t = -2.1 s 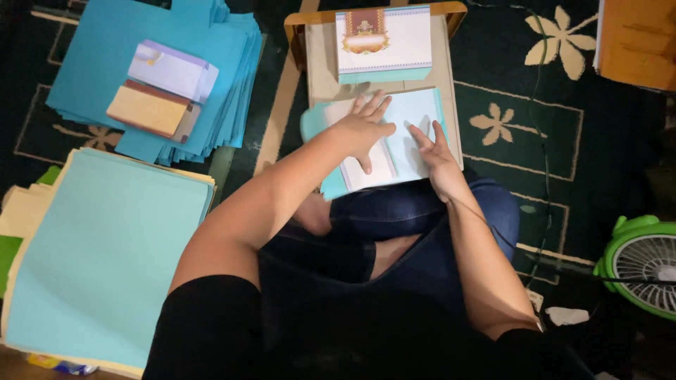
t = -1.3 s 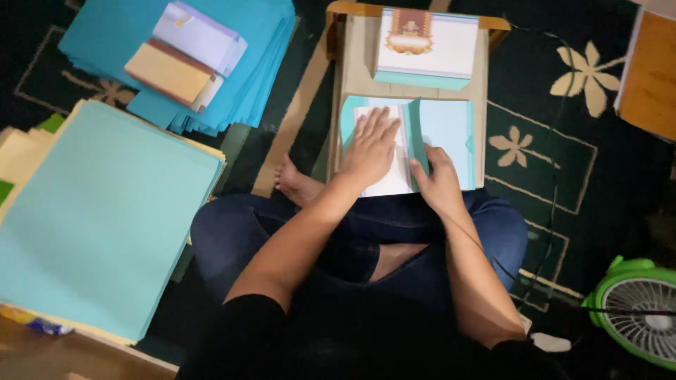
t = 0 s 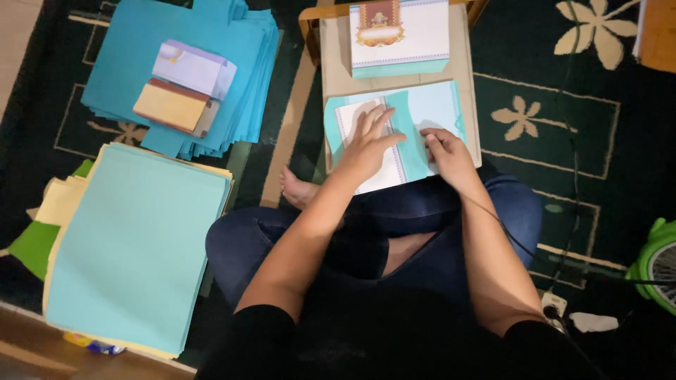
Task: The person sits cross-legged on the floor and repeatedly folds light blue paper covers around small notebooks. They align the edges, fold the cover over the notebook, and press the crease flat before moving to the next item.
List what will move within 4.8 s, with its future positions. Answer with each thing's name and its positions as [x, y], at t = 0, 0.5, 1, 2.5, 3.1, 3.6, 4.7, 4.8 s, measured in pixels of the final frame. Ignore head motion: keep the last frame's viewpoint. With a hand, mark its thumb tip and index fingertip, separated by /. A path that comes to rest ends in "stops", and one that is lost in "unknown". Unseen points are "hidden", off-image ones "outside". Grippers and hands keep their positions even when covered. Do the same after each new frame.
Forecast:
light blue and white folding card: [382, 142] [369, 141] [370, 145] [401, 24] [395, 44] stops
light blue and white folding card: hidden hidden hidden [398, 134] [398, 134] [410, 143] [399, 132] [399, 132]
left hand: [381, 142]/[404, 143] [383, 137]/[392, 125] [379, 136]/[373, 107] [383, 66]/[365, 33] [354, 115]/[321, 98] [352, 125]/[324, 123] [438, 316]/[414, 303] [414, 278]/[398, 276]
right hand: [430, 135]/[421, 132] [402, 148]/[397, 153] [388, 130]/[379, 105] [444, 32]/[450, 14] [470, 101]/[486, 95] [497, 110]/[484, 110] [484, 94]/[468, 106] [470, 100]/[462, 111]

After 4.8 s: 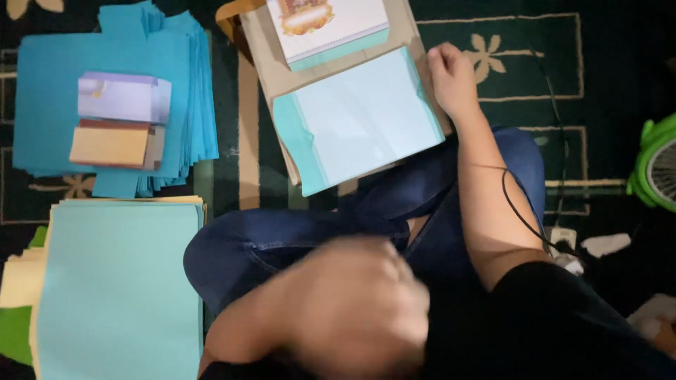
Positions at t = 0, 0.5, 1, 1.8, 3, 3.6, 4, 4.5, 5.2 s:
light blue and white folding card: [357, 119] [365, 124] [354, 131] [325, 142] [317, 143] [326, 106] [331, 138] stops
left hand: [432, 301]/[410, 294] [373, 131]/[369, 119] [350, 106]/[356, 115] [343, 121]/[330, 94] [340, 128]/[351, 104] [290, 107]/[288, 110] [330, 123]/[327, 101] [337, 123]/[337, 113] [332, 126]/[341, 115]
right hand: [432, 57]/[427, 72] [417, 98]/[428, 83] [382, 133]/[366, 126] [367, 136]/[351, 118] [368, 133]/[363, 126] [374, 115]/[382, 93] [373, 126]/[368, 106] [356, 124]/[341, 100] [371, 110]/[362, 106]

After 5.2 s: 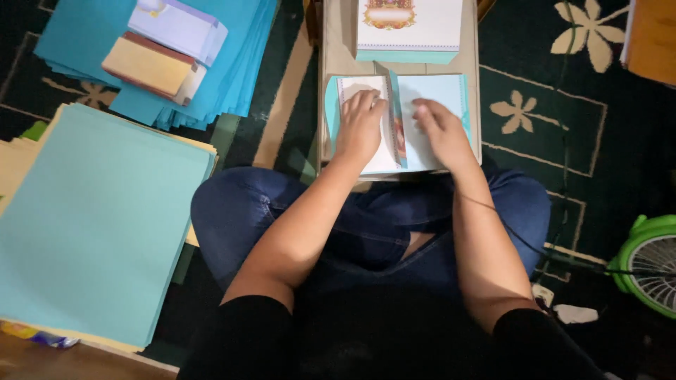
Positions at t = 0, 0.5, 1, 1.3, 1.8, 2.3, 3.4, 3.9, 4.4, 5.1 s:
light blue and white folding card: [375, 121] [382, 120] [366, 125] [370, 126] [365, 124] [383, 102] [410, 14] [412, 27] stops
left hand: [374, 114]/[386, 108] [394, 120]/[400, 115] [381, 113]/[386, 95] [382, 113]/[384, 106] [374, 107]/[381, 95] [418, 142]/[412, 112] [390, 122]/[400, 109] [414, 148]/[413, 117] [413, 149]/[410, 117] [414, 109]/[410, 108]
right hand: [420, 110]/[410, 105] [434, 106]/[422, 106] [396, 138]/[396, 114] [392, 104]/[389, 80] [397, 147]/[400, 129] [422, 114]/[423, 110] [466, 17]/[471, 2] [463, 114]/[485, 98] [466, 134]/[476, 124] [444, 134]/[446, 107]

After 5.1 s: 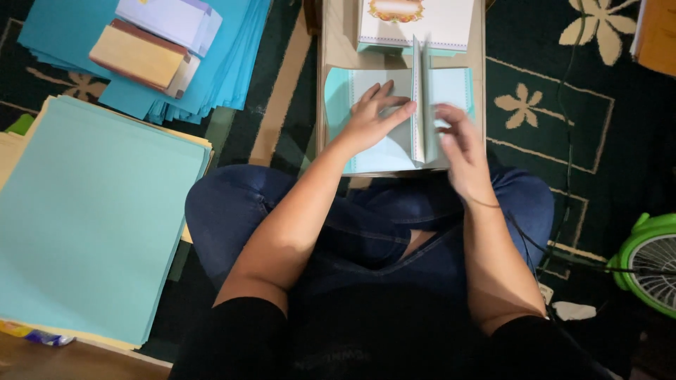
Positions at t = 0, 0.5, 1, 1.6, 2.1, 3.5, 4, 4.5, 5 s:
light blue and white folding card: [407, 116] [379, 115] [376, 118] [379, 120] [385, 124] [387, 117] [384, 119] stops
left hand: [416, 105]/[412, 103] [367, 102]/[374, 68] [389, 113]/[391, 85] [380, 111]/[383, 83] [389, 106]/[396, 105] [397, 118]/[398, 91] [398, 119]/[400, 90] [394, 119]/[397, 91] [398, 178]/[403, 129]
right hand: [449, 134]/[451, 104] [412, 145]/[407, 117] [411, 101]/[403, 73] [426, 143]/[425, 122] [433, 113]/[434, 107] [413, 118]/[407, 91] [416, 154]/[409, 121] [412, 130]/[407, 100] [419, 147]/[410, 122]

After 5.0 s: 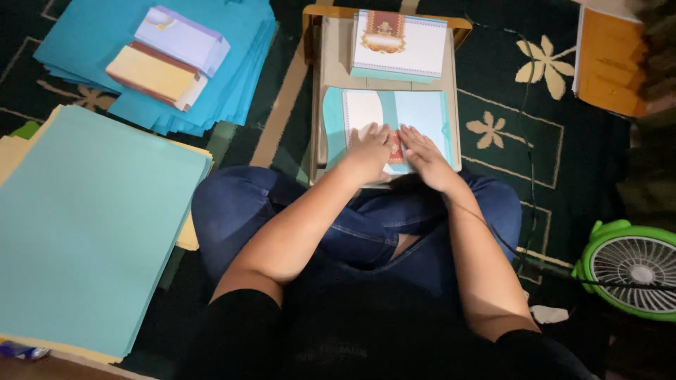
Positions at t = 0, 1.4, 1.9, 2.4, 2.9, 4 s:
light blue and white folding card: [374, 131] [376, 126] [375, 130] [372, 130] [411, 110] [393, 38]
left hand: [388, 181]/[392, 139] [388, 127]/[396, 111] [377, 126]/[380, 112] [379, 185]/[383, 133] [390, 114]/[392, 119] [370, 105]/[373, 94]
right hand: [406, 152]/[398, 132] [404, 140]/[400, 135] [392, 113]/[382, 93] [401, 155]/[394, 129] [414, 143]/[423, 117] [379, 62]/[395, 21]

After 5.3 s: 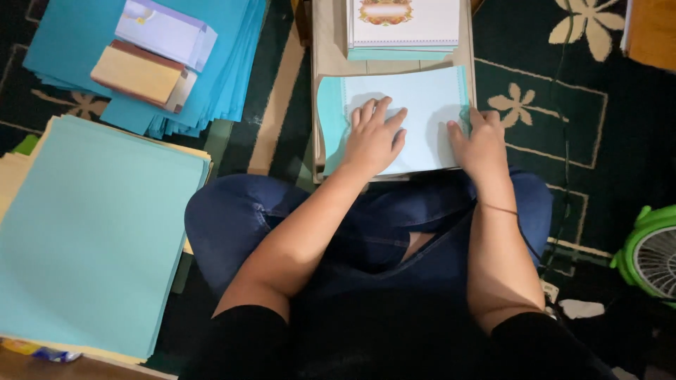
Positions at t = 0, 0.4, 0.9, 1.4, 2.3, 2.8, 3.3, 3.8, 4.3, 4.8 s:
light blue and white folding card: [397, 121] [403, 121] [394, 121] [399, 118] [370, 125] [373, 126] [362, 124] [389, 108] [367, 131] [369, 133]
left hand: [403, 132]/[405, 113] [408, 126]/[402, 120] [397, 99]/[403, 109] [410, 111]/[404, 112] [383, 121]/[384, 94] [378, 118]/[381, 91] [377, 118]/[401, 109] [357, 108]/[350, 99] [376, 118]/[378, 86] [375, 124]/[372, 97]
right hand: [452, 124]/[472, 111] [464, 116]/[454, 102] [427, 131]/[409, 117] [441, 131]/[438, 101] [398, 109]/[393, 82] [415, 160]/[413, 140] [413, 140]/[414, 137] [419, 123]/[422, 105] [402, 154]/[389, 135] [396, 133]/[384, 103]

